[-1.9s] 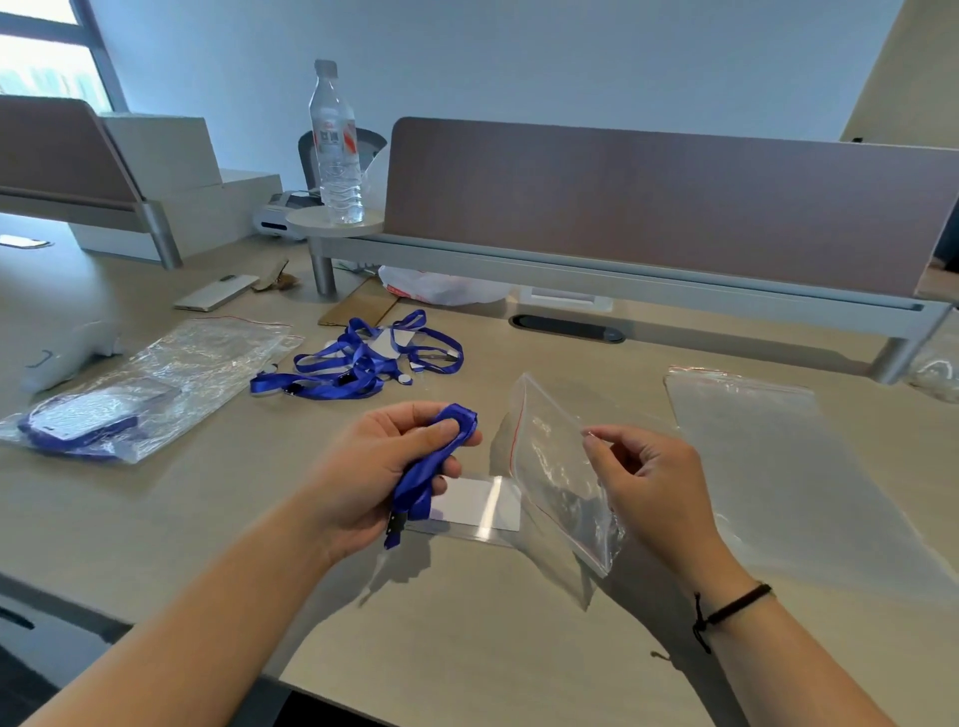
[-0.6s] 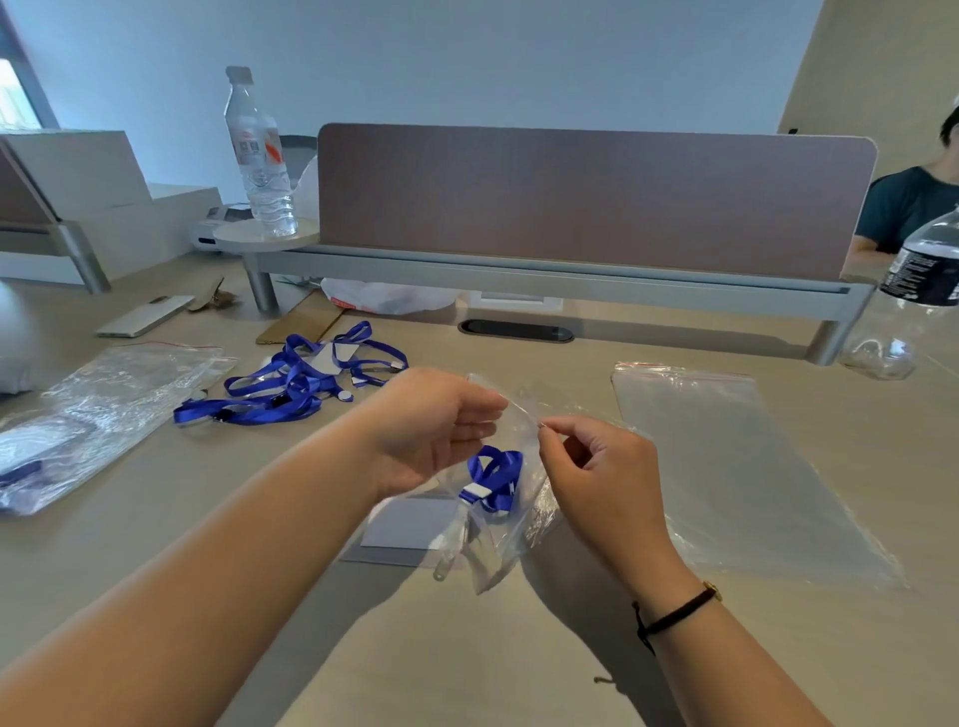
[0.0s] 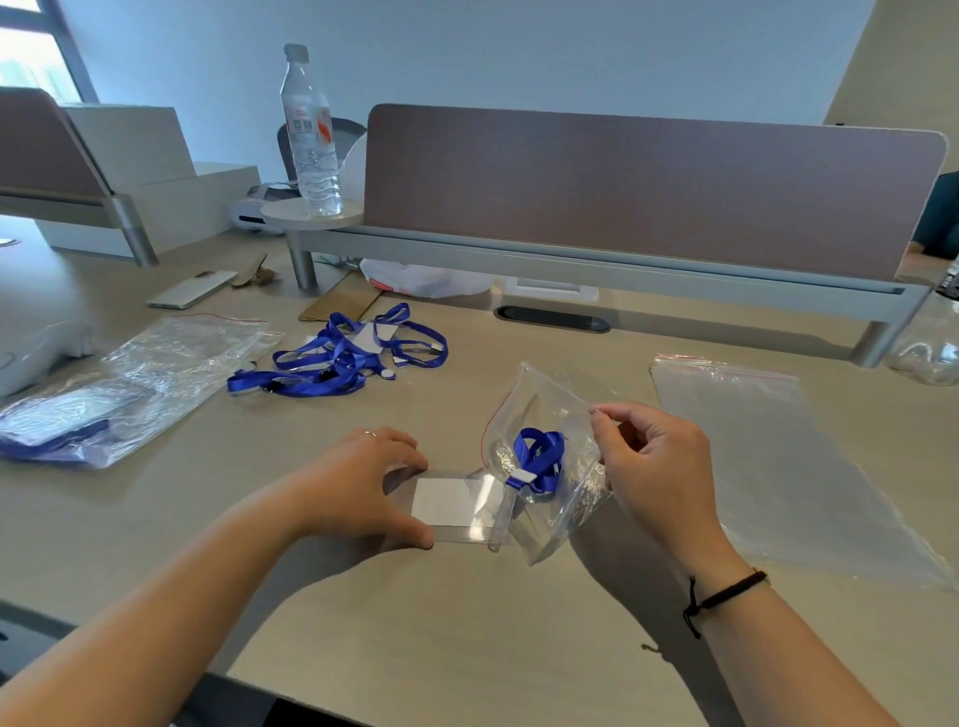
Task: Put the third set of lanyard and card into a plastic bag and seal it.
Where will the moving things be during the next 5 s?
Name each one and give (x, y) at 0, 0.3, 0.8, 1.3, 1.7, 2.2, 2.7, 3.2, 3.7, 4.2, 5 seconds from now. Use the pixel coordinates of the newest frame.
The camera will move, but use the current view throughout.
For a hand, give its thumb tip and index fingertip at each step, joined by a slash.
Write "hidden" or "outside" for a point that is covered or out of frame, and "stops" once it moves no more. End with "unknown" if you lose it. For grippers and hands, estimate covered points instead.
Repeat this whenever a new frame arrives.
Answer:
blue lanyard: (536, 460) (531, 462) (532, 462) (538, 454) (561, 433) (592, 398) (579, 401) (490, 485) (487, 519) (473, 597) (457, 501)
white card in clear holder: (453, 504) (439, 495) (419, 472) (505, 457) (543, 451) (574, 434) (540, 444) (491, 459) (411, 483) (399, 543) (415, 466)
clear zip bag: (542, 462) (539, 463) (538, 462) (538, 462) (550, 449) (557, 452) (532, 421) (478, 436) (437, 391) (455, 399) (478, 361)
left hand: (439, 548)/(432, 460) (424, 549)/(408, 460) (377, 470)/(383, 430) (449, 453)/(463, 432) (515, 457)/(518, 443) (515, 453)/(475, 466) (499, 419)/(514, 432) (479, 375)/(488, 373) (448, 207)/(457, 204) (426, 221)/(436, 219) (418, 460)/(421, 456)
right hand: (596, 415)/(583, 408) (594, 418)/(581, 415) (590, 420)/(577, 417) (591, 418)/(578, 414) (588, 414)/(573, 413) (596, 403)/(586, 403) (518, 445)/(507, 411) (508, 387)/(503, 363) (492, 213)/(497, 210) (477, 170)/(493, 201) (554, 203)/(550, 211)

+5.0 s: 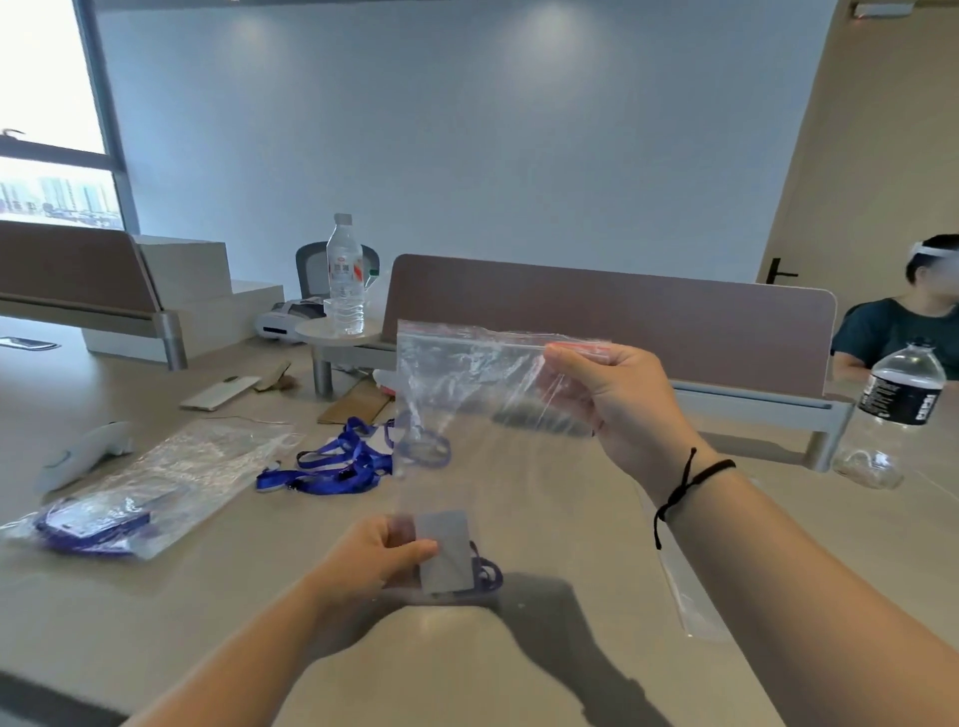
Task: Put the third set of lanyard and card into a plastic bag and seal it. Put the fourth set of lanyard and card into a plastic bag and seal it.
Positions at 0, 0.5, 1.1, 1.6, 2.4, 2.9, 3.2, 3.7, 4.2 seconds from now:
blue lanyard: (479, 577) (392, 577) (122, 529) (90, 534) stops
white card in clear holder: (444, 550) (377, 533) (135, 499) (86, 512) hidden hidden (82, 506) stops
clear zip bag: (487, 465) (449, 481) (211, 467) (159, 479) stops
blue lanyard: (345, 462) (345, 462) (345, 462) (345, 462) (345, 462) (345, 462) (345, 462) (345, 462) (391, 455)
left hand: (434, 552)/(435, 549) (368, 530)/(383, 510) (101, 507)/(130, 483) (41, 503)/(51, 485) (117, 502)/(123, 475) (171, 469)/(179, 452) (335, 477)/(336, 454) (352, 491)/(345, 467) (405, 492)/(395, 441)
right hand: (546, 353)/(543, 357) (533, 372)/(531, 375) (326, 388)/(327, 385) (242, 410)/(259, 412) (122, 522)/(161, 481) (204, 480)/(204, 458) (370, 491)/(375, 466) (372, 490)/(381, 467) (409, 473)/(401, 467)

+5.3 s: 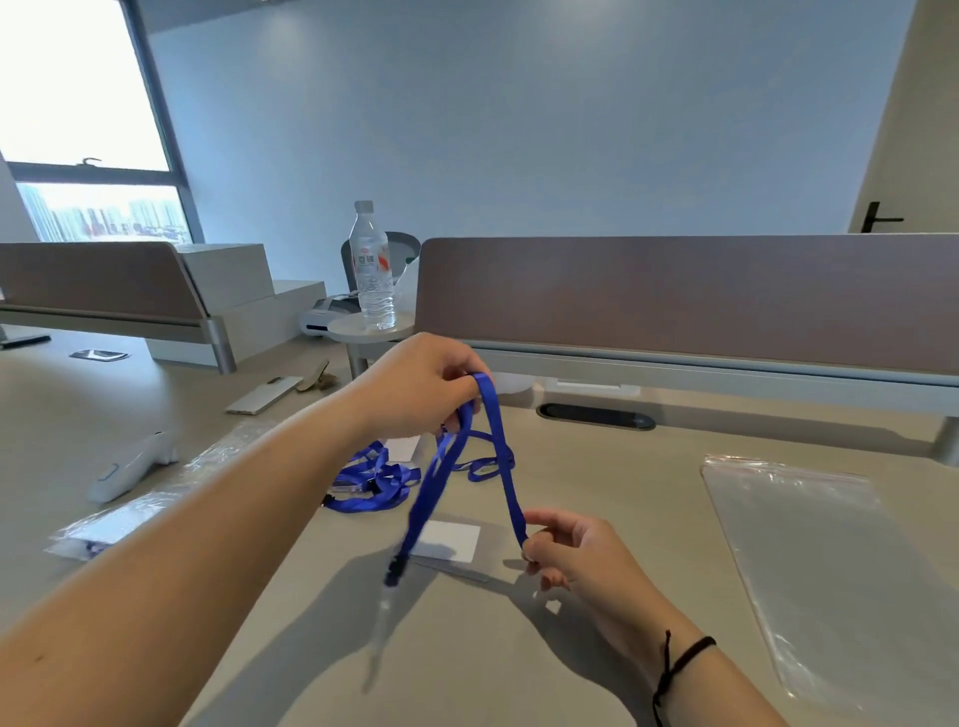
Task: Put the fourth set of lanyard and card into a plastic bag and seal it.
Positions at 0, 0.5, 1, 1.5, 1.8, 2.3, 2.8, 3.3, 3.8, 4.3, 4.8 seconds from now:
blue lanyard: (465, 442) (511, 434) (482, 481) (456, 656) (451, 670) (471, 687) stops
white card in clear holder: (445, 541) (445, 541) (445, 541) (445, 541) (445, 541) (446, 548) (486, 631) (496, 628) stops
left hand: (474, 382)/(492, 397) (515, 366)/(541, 367) (411, 458)/(431, 452) (353, 651)/(367, 650) (340, 679)/(357, 639) (416, 559)/(429, 547) (455, 624)/(462, 621) (586, 553)/(591, 553) (757, 533)/(720, 491) (743, 516)/(738, 519) (759, 538)/(766, 548)
right hand: (525, 550)/(514, 521) (510, 546)/(487, 550) (548, 534)/(539, 532) (532, 699)/(527, 705) outside/(525, 711) (473, 555)/(470, 567) (516, 651)/(520, 654) (658, 581)/(656, 589) (766, 545)/(786, 543) (807, 536)/(797, 548) (797, 527)/(797, 529)

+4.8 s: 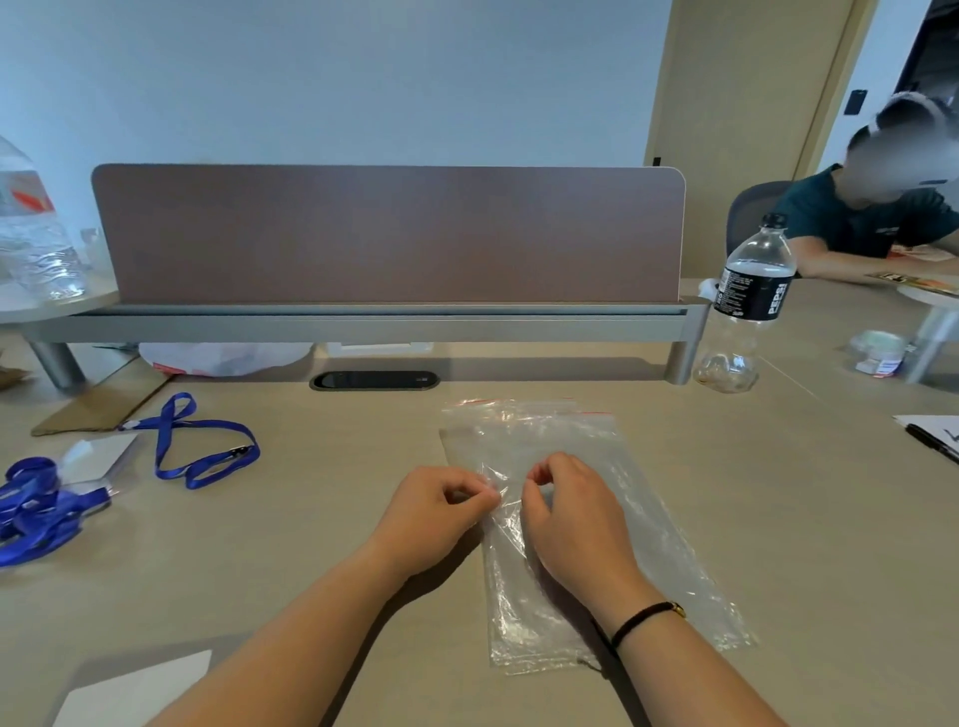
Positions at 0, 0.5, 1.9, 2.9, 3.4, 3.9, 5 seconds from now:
clear zip bag: (554, 517) (512, 514) (244, 532) (315, 545) (272, 551) (261, 576) (256, 582)
left hand: (495, 494)/(501, 503) (480, 474)/(502, 493) (264, 545)/(268, 567) (242, 584)/(228, 588) (181, 595)/(162, 603) outside outside
right hand: (527, 476)/(529, 478) (465, 471)/(474, 447) (216, 597)/(223, 555) (362, 491)/(354, 483) (352, 495)/(340, 491) (319, 526)/(313, 518) (321, 529)/(306, 527)

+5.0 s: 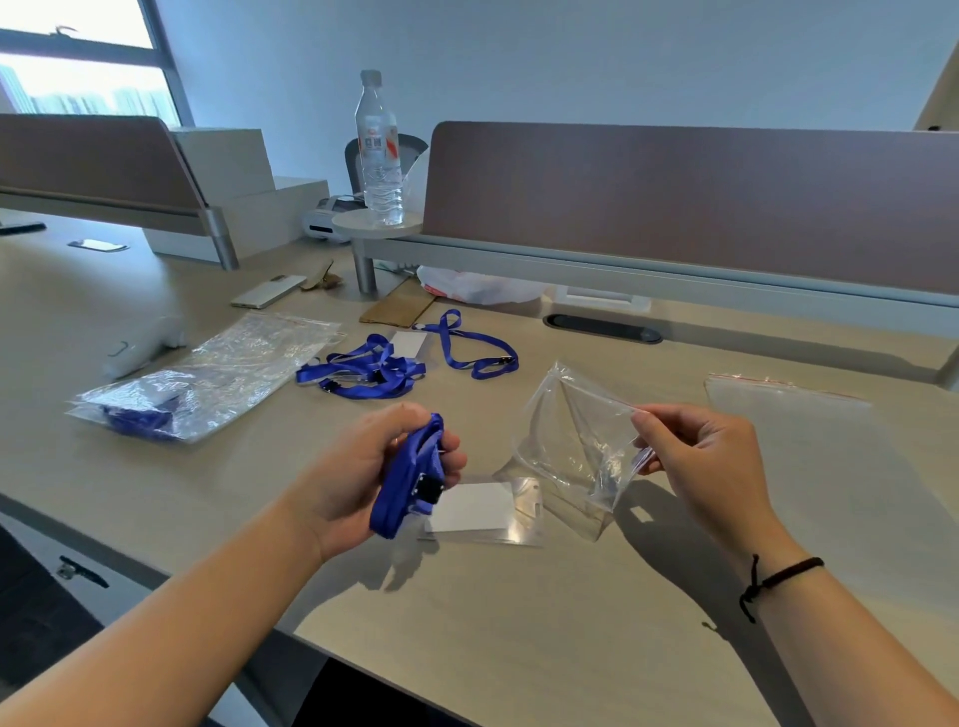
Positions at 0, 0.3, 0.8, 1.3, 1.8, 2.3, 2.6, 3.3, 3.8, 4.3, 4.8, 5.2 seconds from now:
blue lanyard: (411, 477) (441, 479) (570, 441) (625, 419) (590, 432) (581, 433) (586, 432) (614, 381) (607, 386) (581, 415) (531, 434) (468, 451)
white card in clear holder: (472, 508) (472, 508) (472, 508) (472, 508) (474, 507) (468, 496) (494, 454) (591, 430) (598, 431) (584, 440) (504, 447) (432, 407)
clear zip bag: (577, 442) (579, 440) (596, 423) (605, 420) (578, 432) (572, 438) (579, 438) (595, 422) (581, 411) (567, 442) (514, 427) (488, 351)
left hand: (436, 423)/(457, 445) (473, 438)/(487, 423) (562, 405)/(569, 402) (543, 338)/(564, 393) (469, 539)/(451, 446) (429, 498)/(453, 451) (461, 443)/(471, 411) (574, 428)/(575, 408) (633, 480)/(616, 484) (568, 478)/(563, 487) (424, 419)/(419, 428) (382, 208)/(366, 168)
right hand: (639, 415)/(629, 410) (637, 415)/(627, 408) (640, 405)/(631, 399) (653, 406)/(643, 400) (627, 419)/(615, 414) (629, 418)/(619, 415) (629, 418)/(619, 415) (622, 417)/(612, 408) (619, 401)/(610, 397) (513, 405)/(487, 400) (536, 319)/(539, 332) (602, 197)/(601, 159)

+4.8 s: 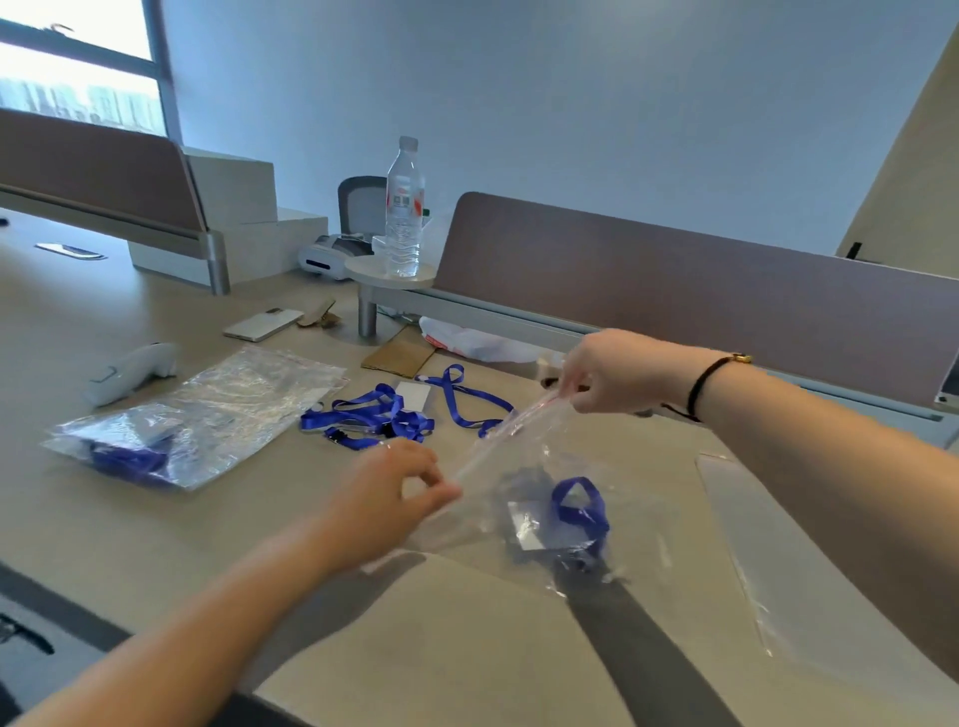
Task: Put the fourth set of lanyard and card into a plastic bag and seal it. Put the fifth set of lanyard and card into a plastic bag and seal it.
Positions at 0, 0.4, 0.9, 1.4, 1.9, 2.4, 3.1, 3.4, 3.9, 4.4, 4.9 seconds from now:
blue lanyard: (578, 517) (562, 548) (557, 603) (603, 651) (536, 582) (508, 584) (181, 451) (128, 435) (160, 433) (148, 438) (148, 438)
white card in clear holder: (536, 523) (507, 491) (527, 531) (573, 564) (543, 515) (518, 521) (232, 412) hidden hidden hidden hidden
clear zip bag: (547, 502) (552, 435) (539, 457) (579, 498) (552, 464) (521, 451) (271, 389) (217, 389) (208, 404) stops
left hand: (462, 489)/(451, 497) (464, 290)/(453, 253) (478, 291)/(469, 296) (488, 525)/(491, 511) (462, 439)/(461, 440) (459, 530)/(454, 490) (147, 410)/(145, 404) (76, 399)/(65, 393) (195, 433)/(195, 408) (207, 453)/(192, 411) (264, 410)/(266, 405)
right hand: (569, 397)/(569, 408) (669, 309)/(667, 275) (685, 338)/(673, 340) (682, 351)/(672, 341) (717, 348)/(706, 337) (668, 364)/(667, 359) (402, 328)/(403, 319) (336, 336)/(337, 330) (223, 398)/(240, 363) (218, 432)/(226, 404) (336, 424)/(336, 401)

